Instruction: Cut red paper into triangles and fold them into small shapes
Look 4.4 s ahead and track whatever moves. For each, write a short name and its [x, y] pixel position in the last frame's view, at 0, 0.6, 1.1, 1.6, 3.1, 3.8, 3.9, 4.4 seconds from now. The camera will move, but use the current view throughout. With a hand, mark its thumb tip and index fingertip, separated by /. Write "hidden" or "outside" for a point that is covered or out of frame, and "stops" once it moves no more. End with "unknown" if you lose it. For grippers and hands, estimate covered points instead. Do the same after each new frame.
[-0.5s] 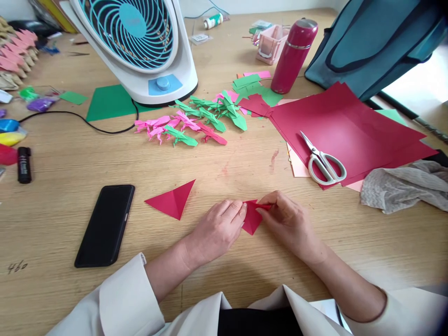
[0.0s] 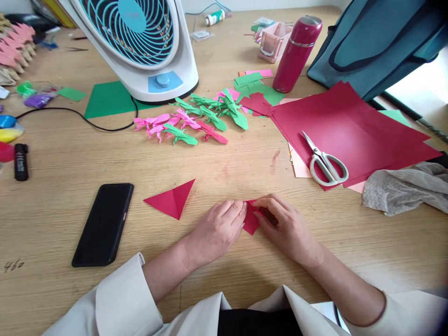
right hand: [261, 214]/[253, 211] [260, 212]/[250, 210] [260, 215]/[248, 212] [260, 220]/[251, 215] [263, 213]/[258, 205] [265, 203]/[259, 205] [266, 205]/[259, 205] [266, 220]/[254, 216]

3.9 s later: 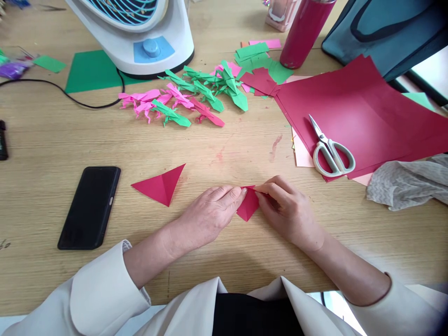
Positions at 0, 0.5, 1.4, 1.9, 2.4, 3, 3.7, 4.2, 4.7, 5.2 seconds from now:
right hand: [261, 194]/[253, 195] [260, 210]/[247, 206] [263, 215]/[246, 207] [262, 216]/[245, 208] [263, 216]/[245, 207] [263, 215]/[245, 209] [264, 215]/[245, 208] [264, 215]/[245, 209] [264, 217]/[244, 210] [263, 219]/[244, 207]

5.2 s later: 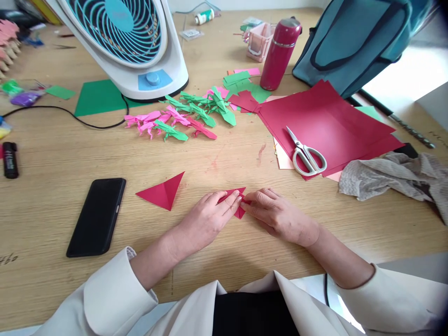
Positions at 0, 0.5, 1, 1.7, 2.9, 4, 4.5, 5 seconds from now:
left hand: [224, 214]/[240, 199] [226, 212]/[240, 199] [229, 214]/[240, 202] [228, 214]/[239, 206] [231, 214]/[240, 205] [228, 222]/[244, 215] [224, 210]/[233, 206] [231, 199]/[224, 190]
right hand: [254, 216]/[237, 206] [255, 214]/[240, 209] [254, 213]/[238, 209] [254, 205]/[238, 196] [263, 209]/[246, 208] [262, 209]/[245, 206] [246, 212]/[233, 208] [245, 211]/[239, 213]

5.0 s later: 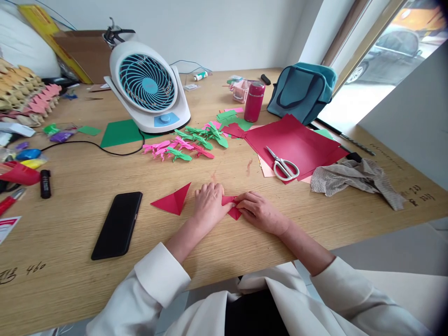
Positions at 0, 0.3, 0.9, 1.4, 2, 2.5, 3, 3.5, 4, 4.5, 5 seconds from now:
left hand: [229, 204]/[222, 197] [228, 202]/[226, 198] [227, 204]/[231, 200] [228, 205]/[235, 201] [233, 208]/[237, 207] [229, 209]/[237, 206] [229, 210]/[237, 207] [229, 211]/[236, 207] [226, 213]/[236, 207] [222, 216]/[234, 208] [222, 216]/[234, 210]
right hand: [240, 210]/[235, 212] [240, 209]/[237, 213] [241, 207]/[238, 209] [240, 207]/[237, 209] [240, 208]/[238, 209] [241, 207]/[238, 208] [241, 207]/[238, 208] [241, 207]/[239, 208] [242, 207]/[239, 208] [242, 211]/[237, 210] [248, 217]/[237, 215]

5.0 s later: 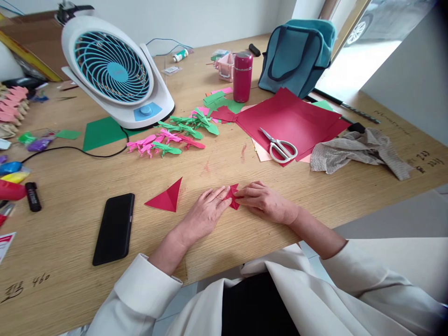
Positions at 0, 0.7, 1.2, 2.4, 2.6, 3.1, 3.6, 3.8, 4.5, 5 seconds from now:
right hand: [245, 206]/[234, 205] [247, 220]/[232, 204] [247, 223]/[231, 204] [250, 213]/[235, 205] [251, 213]/[234, 205] [250, 215]/[235, 208] [250, 214]/[236, 210] [250, 214]/[236, 210] [241, 209]/[229, 202] [241, 208]/[229, 202]

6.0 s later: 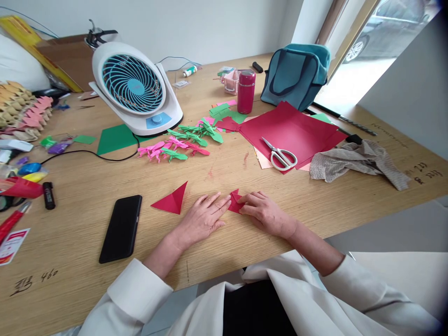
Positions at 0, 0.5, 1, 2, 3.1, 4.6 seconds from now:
red paper triangle: [235, 201] [235, 201] [236, 203] [242, 202] [241, 194] [244, 202]
left hand: [223, 221]/[232, 203] [224, 220]/[233, 203] [229, 203]/[233, 201] [240, 192]/[233, 193] [239, 191]/[230, 202] [240, 191]/[233, 203]
right hand: [247, 212]/[241, 215] [247, 213]/[239, 214] [245, 216]/[241, 217] [236, 204]/[241, 206] [241, 201]/[235, 202] [239, 208]/[247, 213]

